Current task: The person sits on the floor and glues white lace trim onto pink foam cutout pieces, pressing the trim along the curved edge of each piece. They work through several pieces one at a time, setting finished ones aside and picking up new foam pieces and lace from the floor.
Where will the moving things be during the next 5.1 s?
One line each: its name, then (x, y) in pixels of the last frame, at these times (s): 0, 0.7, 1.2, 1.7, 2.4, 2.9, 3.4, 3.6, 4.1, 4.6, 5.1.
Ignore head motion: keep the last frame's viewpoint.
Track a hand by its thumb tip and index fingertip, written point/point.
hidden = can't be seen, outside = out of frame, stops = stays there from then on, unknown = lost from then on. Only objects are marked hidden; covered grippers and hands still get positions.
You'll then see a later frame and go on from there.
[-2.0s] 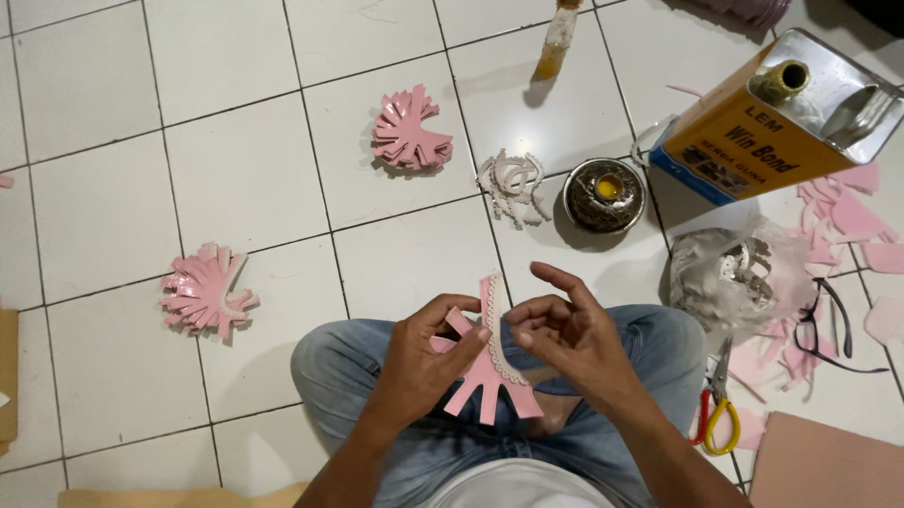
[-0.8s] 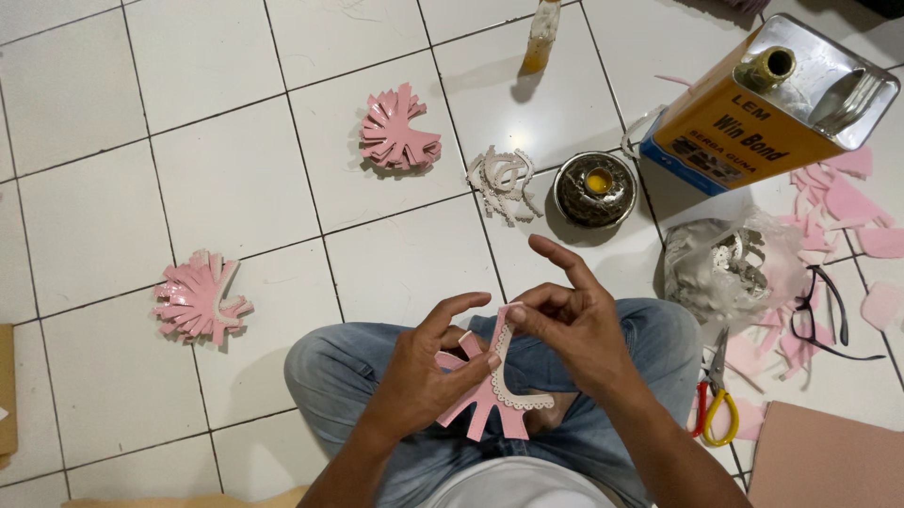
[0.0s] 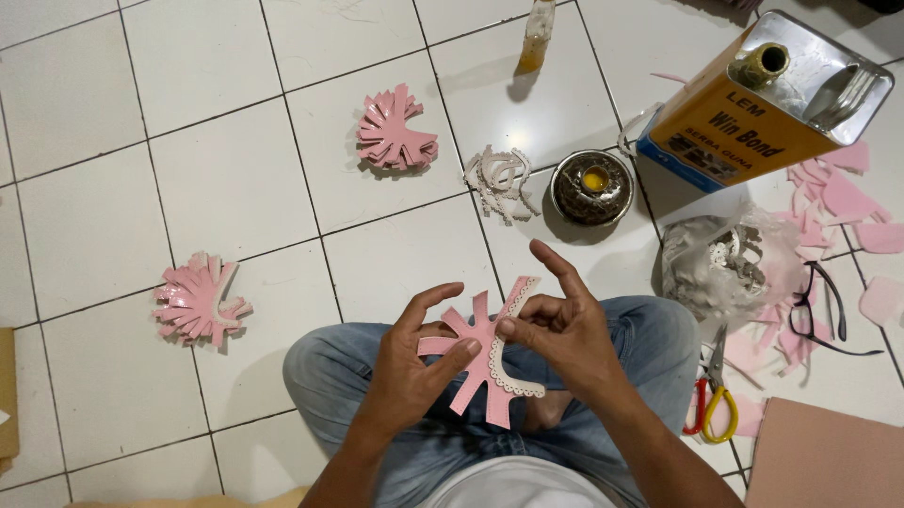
pink foam cutout with white lace trim: (484, 353) (482, 336) (483, 338) (480, 344) (489, 324) (492, 325) (487, 335) (472, 300) (494, 351) (488, 357) (488, 359)
left hand: (480, 342)/(462, 286) (475, 332)/(453, 277) (474, 332)/(452, 278) (469, 335)/(457, 283) (475, 340)/(459, 289) (479, 338)/(459, 289) (460, 334)/(467, 324) (458, 323)/(456, 303) (476, 335)/(483, 325) (474, 329)/(479, 330) (452, 312)/(460, 315)
right hand: (505, 325)/(536, 247) (502, 332)/(528, 255) (507, 323)/(532, 259) (526, 305)/(539, 253) (536, 312)/(543, 264) (532, 309)/(556, 252) (524, 320)/(552, 249) (573, 294)/(575, 236) (523, 345)/(560, 258) (517, 353)/(547, 263) (514, 353)/(540, 265)

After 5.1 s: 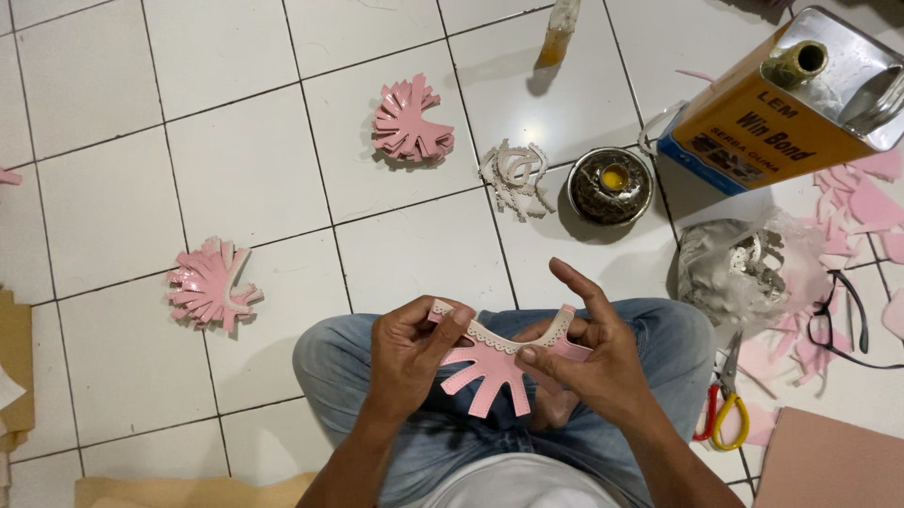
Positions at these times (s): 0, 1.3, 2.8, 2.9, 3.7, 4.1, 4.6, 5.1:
pink foam cutout with white lace trim: (499, 358) (504, 356) (507, 383) (509, 388) (498, 389) (497, 316) (488, 318) (498, 328)
left hand: (464, 310)/(471, 313) (501, 353)/(500, 347) (445, 311)/(467, 343) (452, 313)/(473, 345) (441, 305)/(492, 323) (481, 343)/(483, 323) (457, 331)/(458, 316) (476, 345)/(477, 327)
right hand: (525, 354)/(555, 265) (541, 353)/(579, 264) (539, 353)/(546, 276) (536, 355)/(538, 278) (530, 374)/(527, 287) (549, 318)/(567, 264) (518, 349)/(536, 275) (507, 342)/(531, 276)

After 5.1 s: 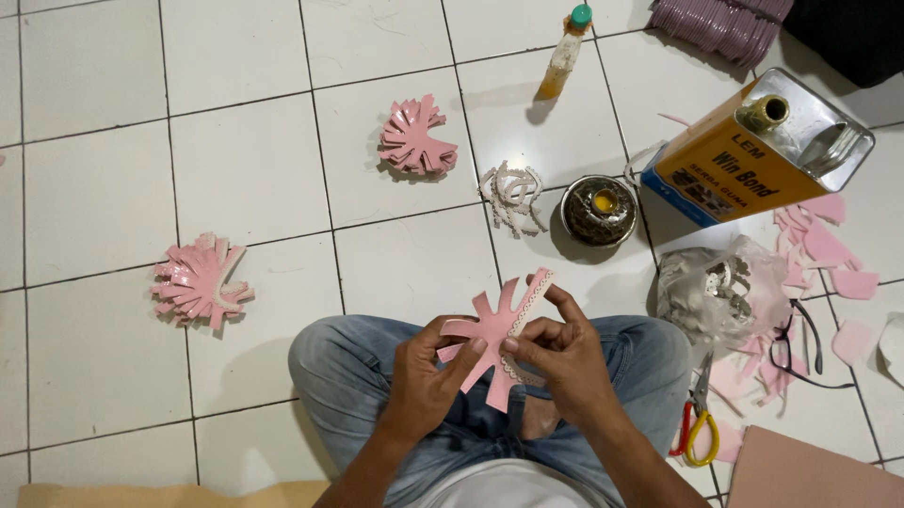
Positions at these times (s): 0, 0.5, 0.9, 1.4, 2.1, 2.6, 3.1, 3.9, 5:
pink foam cutout with white lace trim: (496, 333) (484, 335) (430, 298) (401, 286) (196, 275) (204, 282) stops
left hand: (482, 341)/(482, 326) (463, 339)/(466, 331) (407, 307)/(409, 296) (360, 303)/(364, 301) (190, 298)/(195, 300) (437, 275)/(457, 276) (482, 278)/(501, 313) (514, 303)/(523, 283) (432, 244)/(441, 251)
right hand: (508, 343)/(530, 284) (538, 304)/(556, 258) (482, 350)/(496, 295) (444, 321)/(456, 270) (507, 284)/(515, 249) (491, 254)/(494, 238) (533, 350)/(541, 274) (475, 401)/(493, 309) (436, 153)/(439, 121)

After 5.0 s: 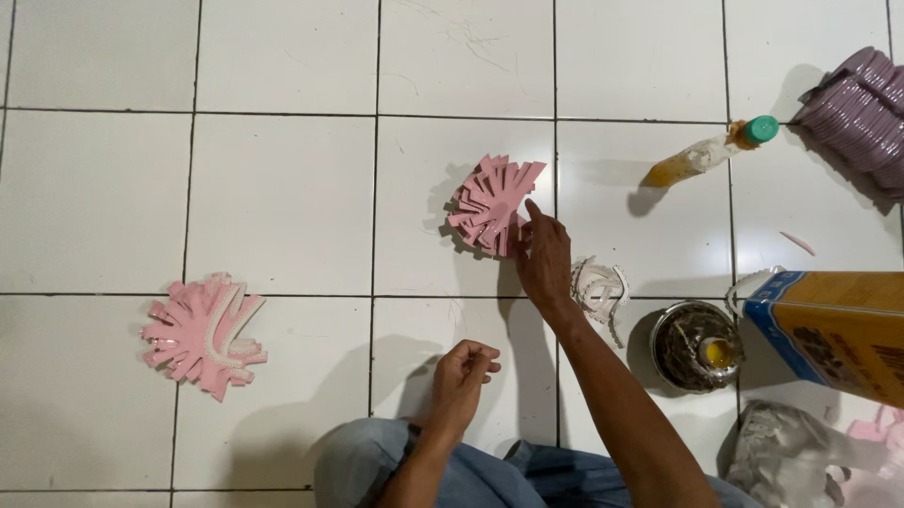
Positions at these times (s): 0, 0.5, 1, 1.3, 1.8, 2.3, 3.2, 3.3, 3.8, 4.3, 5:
plain pink foam cutout: (501, 202) (509, 339) (513, 345) (500, 348) (518, 355) stops
white lace strip: hidden hidden hidden hidden outside outside (613, 333) hidden hidden hidden hidden
clear plastic bag of lace strips: (798, 456) (798, 456) (798, 456) (798, 456) (798, 456) (798, 456) (798, 456) (798, 456) (798, 456) (814, 492) outside
left hand: (488, 350)/(496, 356) (486, 356)/(483, 343) (492, 353)/(490, 342) (479, 355)/(473, 345) outside outside (514, 413)/(506, 387) (522, 416)/(519, 396) (549, 424)/(552, 441) (576, 446)/(579, 461) (641, 503)/(637, 499)
right hand: (513, 232)/(527, 197) (536, 374)/(556, 331) outside (827, 474)/(859, 485) outside outside (620, 372)/(655, 344) (654, 419)/(681, 398) (841, 454)/(866, 476) (853, 498)/(869, 500) outside

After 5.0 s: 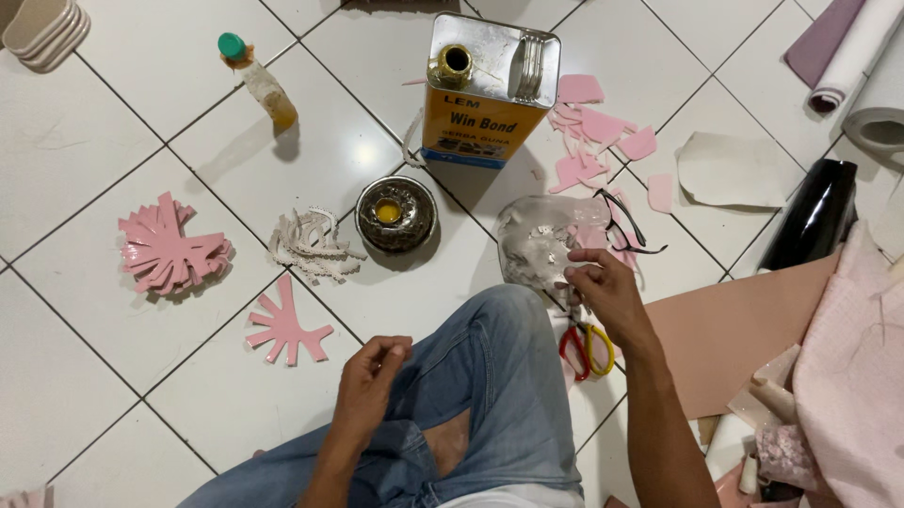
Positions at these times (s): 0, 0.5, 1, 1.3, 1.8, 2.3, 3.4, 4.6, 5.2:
plain pink foam cutout: (287, 326) (287, 326) (287, 326) (287, 326) (293, 328) (256, 408) (327, 405) (337, 417) (348, 463)
white lace strip: (572, 292) (443, 344) (375, 383) (332, 338) (347, 322) (327, 299) stops
left hand: (400, 345)/(411, 344) (442, 338)/(461, 340) (365, 361)/(378, 361) (316, 334)/(320, 329) (282, 325)/(268, 317) (239, 408)/(213, 377) (297, 375)/(288, 341) (309, 384)/(300, 349) (324, 427)/(311, 376)
right hand: (568, 272)/(569, 259) (467, 378)/(456, 347) (424, 374)/(423, 334) (379, 343)/(375, 317) (367, 313)/(362, 290) (367, 309)/(370, 279) (400, 240)/(404, 213) (396, 250)/(395, 228) (371, 369)/(327, 361)

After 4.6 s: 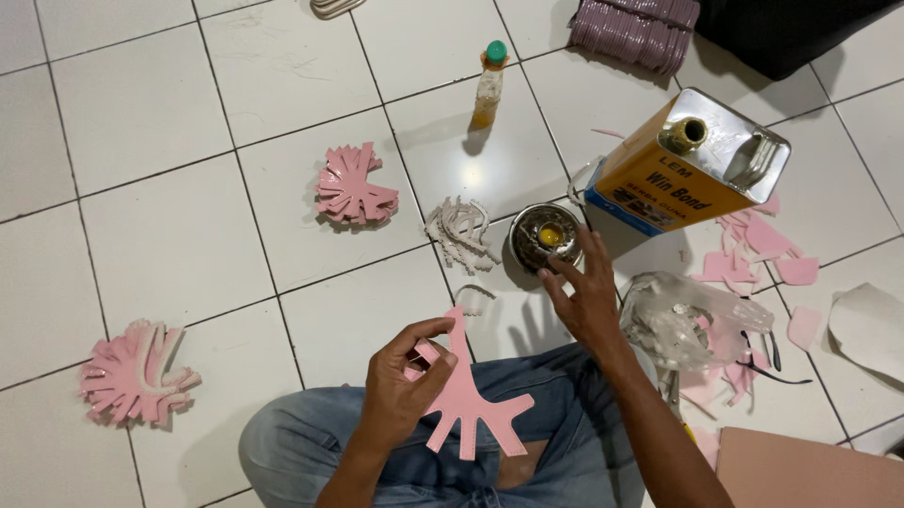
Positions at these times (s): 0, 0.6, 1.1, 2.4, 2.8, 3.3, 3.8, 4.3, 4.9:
plain pink foam cutout: (462, 397) (484, 446) (490, 468) (486, 475) (475, 462) (469, 444) (473, 447) (464, 441) (461, 387)
left hand: (452, 358)/(453, 324) (479, 401)/(482, 353) (485, 415)/(488, 364) (481, 421)/(481, 362) (469, 411)/(466, 353) (460, 398)/(458, 348) (465, 400)/(464, 347) (456, 392)/(453, 343) (464, 414)/(442, 351)
right hand: (543, 275)/(550, 256) (527, 371)/(502, 347) (535, 394)/(506, 373) (531, 410)/(502, 390) (547, 440)/(512, 426) (517, 417)/(501, 376) (521, 411)/(486, 382) (512, 451)/(495, 414) (510, 408)/(499, 372)

